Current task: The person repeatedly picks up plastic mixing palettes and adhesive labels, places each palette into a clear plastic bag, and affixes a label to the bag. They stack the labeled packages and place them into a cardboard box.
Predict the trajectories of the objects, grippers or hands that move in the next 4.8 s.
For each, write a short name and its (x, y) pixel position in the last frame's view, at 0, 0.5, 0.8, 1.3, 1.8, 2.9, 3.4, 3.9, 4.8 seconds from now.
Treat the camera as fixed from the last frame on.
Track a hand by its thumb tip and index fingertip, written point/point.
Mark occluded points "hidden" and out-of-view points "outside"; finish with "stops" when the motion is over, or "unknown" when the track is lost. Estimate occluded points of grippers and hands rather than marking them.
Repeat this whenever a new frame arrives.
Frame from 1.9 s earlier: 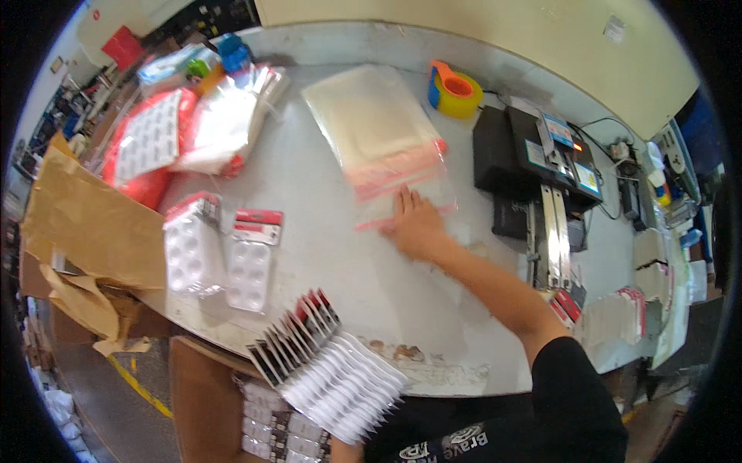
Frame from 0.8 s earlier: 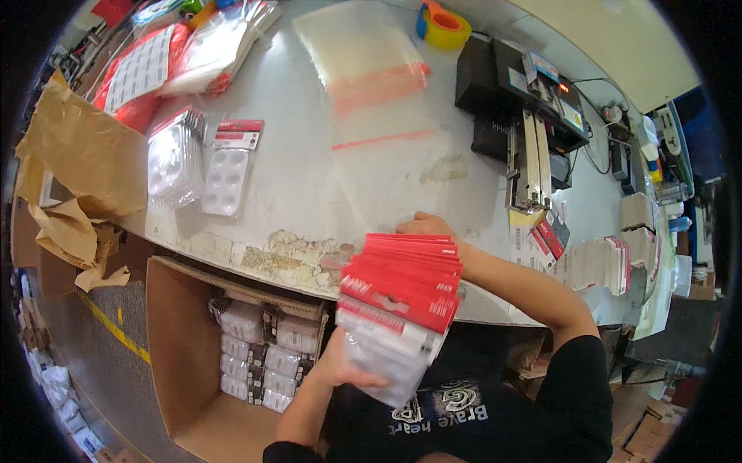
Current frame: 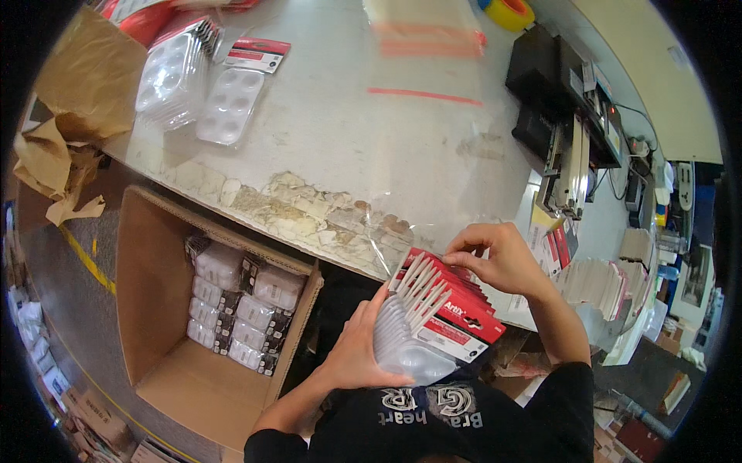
stack of white palettes with red header cards: (431, 321) (411, 310) (420, 312) (426, 304) (426, 301) (441, 305) (429, 317) (427, 337) (548, 269)
clear self-seal plastic bag: (417, 197) (405, 186) (401, 194) (395, 184) (418, 197) (450, 222) (433, 235) (429, 284) (551, 217)
left hand: (409, 378)/(379, 283) (412, 364)/(382, 294) (406, 367)/(395, 313) (395, 365)/(364, 303) (386, 362)/(356, 303) (404, 347)/(342, 280) (401, 338)/(356, 281) (382, 378)/(351, 317) (473, 314)/(446, 220)
right hand: (449, 260)/(453, 255) (414, 262)/(417, 260) (417, 276)/(422, 274) (408, 302)/(402, 286) (452, 282)/(458, 262) (428, 325)/(432, 306) (432, 330)/(424, 318) (410, 357)/(403, 319) (529, 315)/(524, 243)

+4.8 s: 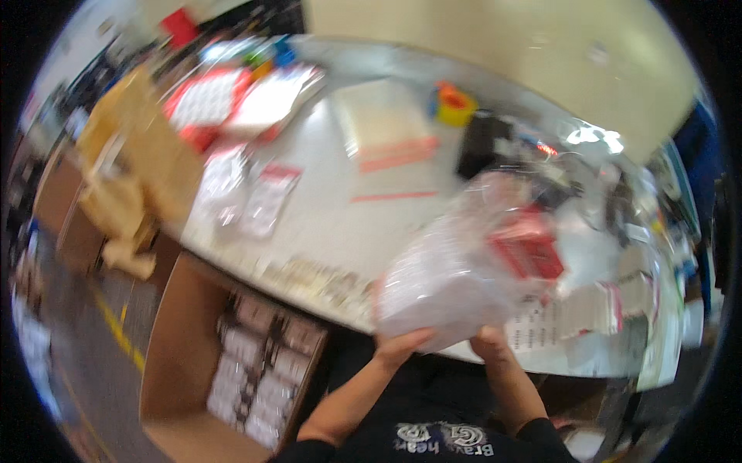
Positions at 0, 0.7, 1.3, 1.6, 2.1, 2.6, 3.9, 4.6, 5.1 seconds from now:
stack of white palettes with red header cards: (464, 272) (479, 258) (438, 250) (413, 228) (404, 245) (447, 254) (447, 254) (447, 254) (441, 383)
clear self-seal plastic bag: (481, 249) (486, 234) (438, 238) (405, 232) (387, 248) (434, 270) (421, 272) (438, 280) (433, 388)
thin red adhesive liner strip: hidden hidden hidden hidden hidden (434, 349) (510, 372) hidden hidden
left hand: (429, 331)/(407, 274) (448, 328)/(406, 275) (401, 310)/(416, 282) (374, 284)/(396, 271) (368, 275)/(385, 276) (418, 353)/(400, 334) (390, 332)/(384, 335) (392, 341)/(400, 338) (360, 387)/(356, 388)
right hand: (484, 328)/(475, 280) (452, 320)/(442, 300) (428, 327)/(467, 260) (393, 337)/(424, 284) (398, 351)/(398, 346) (453, 340)/(447, 339) (525, 397)/(533, 388) (484, 334)/(484, 328) (508, 366)/(499, 370)

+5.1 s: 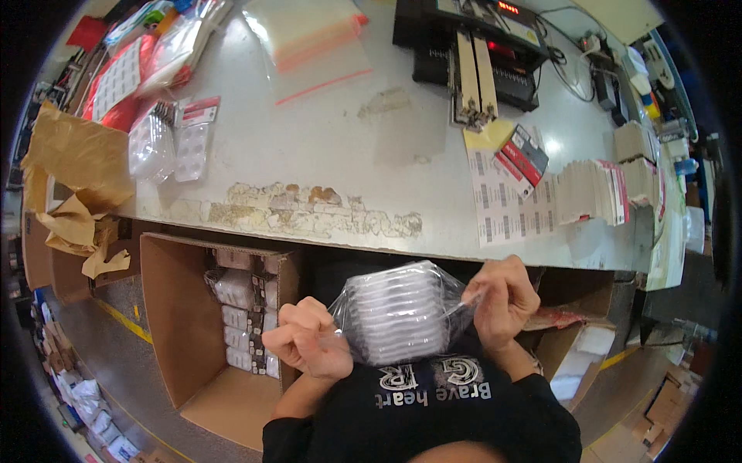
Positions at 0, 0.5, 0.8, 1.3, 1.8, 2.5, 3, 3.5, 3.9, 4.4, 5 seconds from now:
stack of white palettes with red header cards: (397, 313) (401, 295) (399, 287) (330, 172) (313, 162) stops
clear self-seal plastic bag: (397, 313) (400, 297) (397, 289) (334, 175) (320, 167) stops
barcode label sheet with yellow backing: (510, 191) (510, 191) (510, 191) (510, 191) (481, 219) (459, 244) (457, 234) (447, 213) stops
small barcode sticker: hidden hidden hidden hidden hidden hidden hidden (479, 183) (483, 182) (520, 177) (334, 156)
unfolded red and black header card: (521, 161) (521, 161) (521, 161) (521, 161) (503, 186) (536, 147) stops
left hand: (300, 330)/(302, 329) (349, 279)/(344, 285) (376, 318)/(356, 274) (369, 151)/(347, 145) (441, 288)/(435, 285) (416, 267)/(398, 275) (474, 183)/(464, 172) (469, 173)/(463, 173) (468, 172)/(462, 172) (458, 196)/(460, 172) (344, 203)/(313, 169)
right hand: (491, 276)/(478, 281) (432, 261)/(432, 268) (429, 281)/(430, 265) (353, 263)/(340, 240) (469, 266)/(476, 242) (490, 196)/(491, 168) (492, 197)/(495, 176) (490, 192)/(480, 171) (492, 190)/(486, 175) (527, 165)/(526, 166) (338, 134)/(341, 132)

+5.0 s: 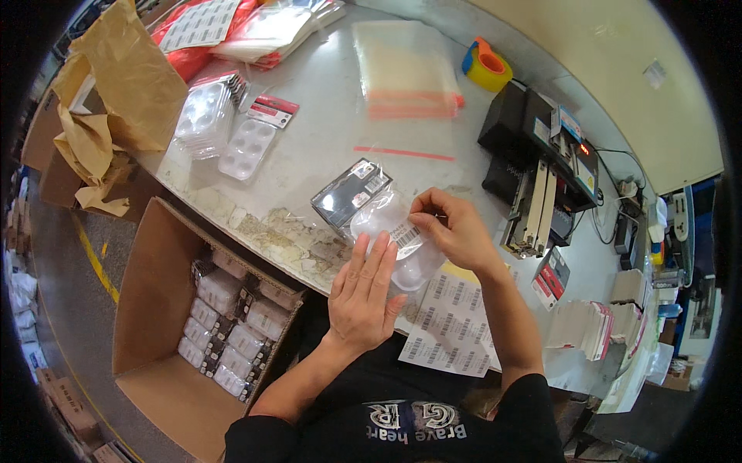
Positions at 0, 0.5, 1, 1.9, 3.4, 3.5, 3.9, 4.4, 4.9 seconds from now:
stack of white palettes with red header cards: (377, 226) (383, 221) (199, 309) (234, 367) hidden hidden hidden hidden hidden
clear self-seal plastic bag: (380, 229) (383, 223) (200, 308) (234, 367) hidden hidden hidden hidden hidden
barcode label sheet with yellow backing: (452, 318) (452, 318) (452, 318) (452, 318) (452, 318) (452, 318) (452, 318) (471, 312) (481, 321)
stack of white palettes with red header cards: (209, 113) (209, 113) (209, 113) (209, 113) (221, 130) (224, 134) (219, 127) hidden hidden
single white palette with red header card: (255, 139) (255, 139) (255, 139) (255, 139) (291, 110) (291, 104) (221, 121) hidden hidden
left hand: (402, 289)/(386, 245) (364, 267)/(353, 253) (208, 328)/(181, 327) (233, 317)/(221, 335) (218, 134)/(225, 139) (221, 139)/(226, 144) (197, 116)/(221, 123) (216, 119)/(204, 104) (467, 350)/(492, 326)
right hand: (415, 219)/(416, 216) (433, 210)/(435, 198) (327, 317)/(300, 291) (397, 287)/(387, 269) (272, 124)/(297, 125) (277, 117)/(305, 115) (219, 131)/(250, 124) (503, 349)/(476, 360) (534, 412)/(527, 414)

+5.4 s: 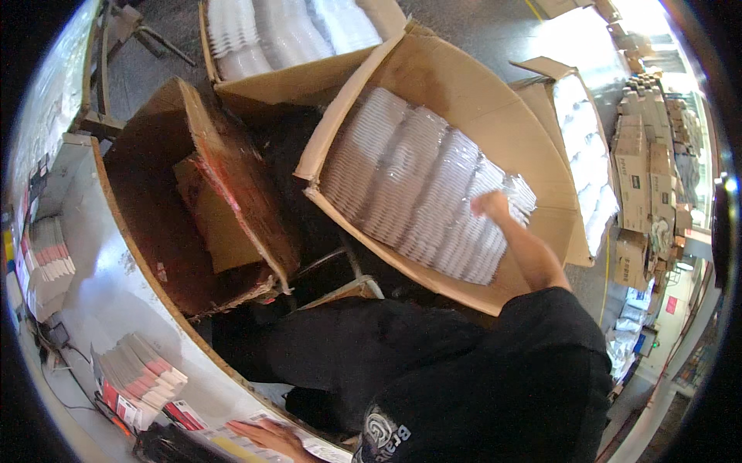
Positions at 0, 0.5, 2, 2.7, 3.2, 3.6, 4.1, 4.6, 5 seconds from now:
stack of bagged white palettes: hidden (513, 209) (517, 201) (497, 194) (499, 216) (477, 133) outside outside outside
left hand: (261, 418)/(235, 421) (198, 412)/(167, 407) (167, 326)/(162, 304) (236, 268)/(243, 248) (228, 376)/(226, 366) (335, 387)/(262, 407) (383, 424)/(324, 457) (310, 461)/outside outside/(293, 462)
right hand: (472, 195)/(471, 205) (457, 230)/(460, 231) (524, 218)/(532, 207) (497, 220)/(509, 188) (488, 205)/(505, 185) (479, 178)/(470, 99) (382, 434)/outside (313, 431)/(259, 453) outside

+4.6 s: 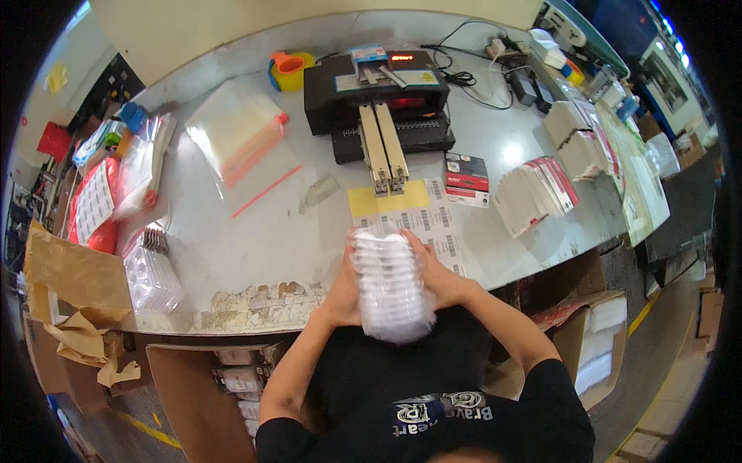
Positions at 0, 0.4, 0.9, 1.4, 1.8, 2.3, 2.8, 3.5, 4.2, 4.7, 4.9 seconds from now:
stack of bagged white palettes: (391, 286) (378, 283) (404, 284) (406, 276) (409, 269) stops
single bagged white palette: hidden hidden (404, 285) (405, 278) (405, 279) (405, 279) (409, 280) (411, 286) (412, 299) (391, 292) (391, 295)
folded red Artix header card: hidden hidden hidden hidden (560, 176) (555, 182) (484, 171) (415, 211) (418, 232) (386, 222) (386, 225)
left hand: (397, 297)/(372, 231) (395, 302)/(378, 263) (403, 293)/(376, 274) (378, 287)/(349, 262) (360, 264)/(325, 236) (349, 262)/(337, 246) (383, 251)/(375, 251) (390, 251)/(397, 248) (390, 260)/(391, 263) (348, 246)/(360, 255) (349, 248)/(359, 258)
right hand: (403, 310)/(402, 229) (404, 324)/(407, 241) (474, 255)/(454, 237) (517, 318)/(498, 315) (568, 216)/(558, 229) (551, 184)/(564, 178) (481, 183)/(494, 158) (412, 198)/(424, 194) (407, 222)/(429, 211) (438, 236)/(431, 244) (435, 238)/(432, 246)

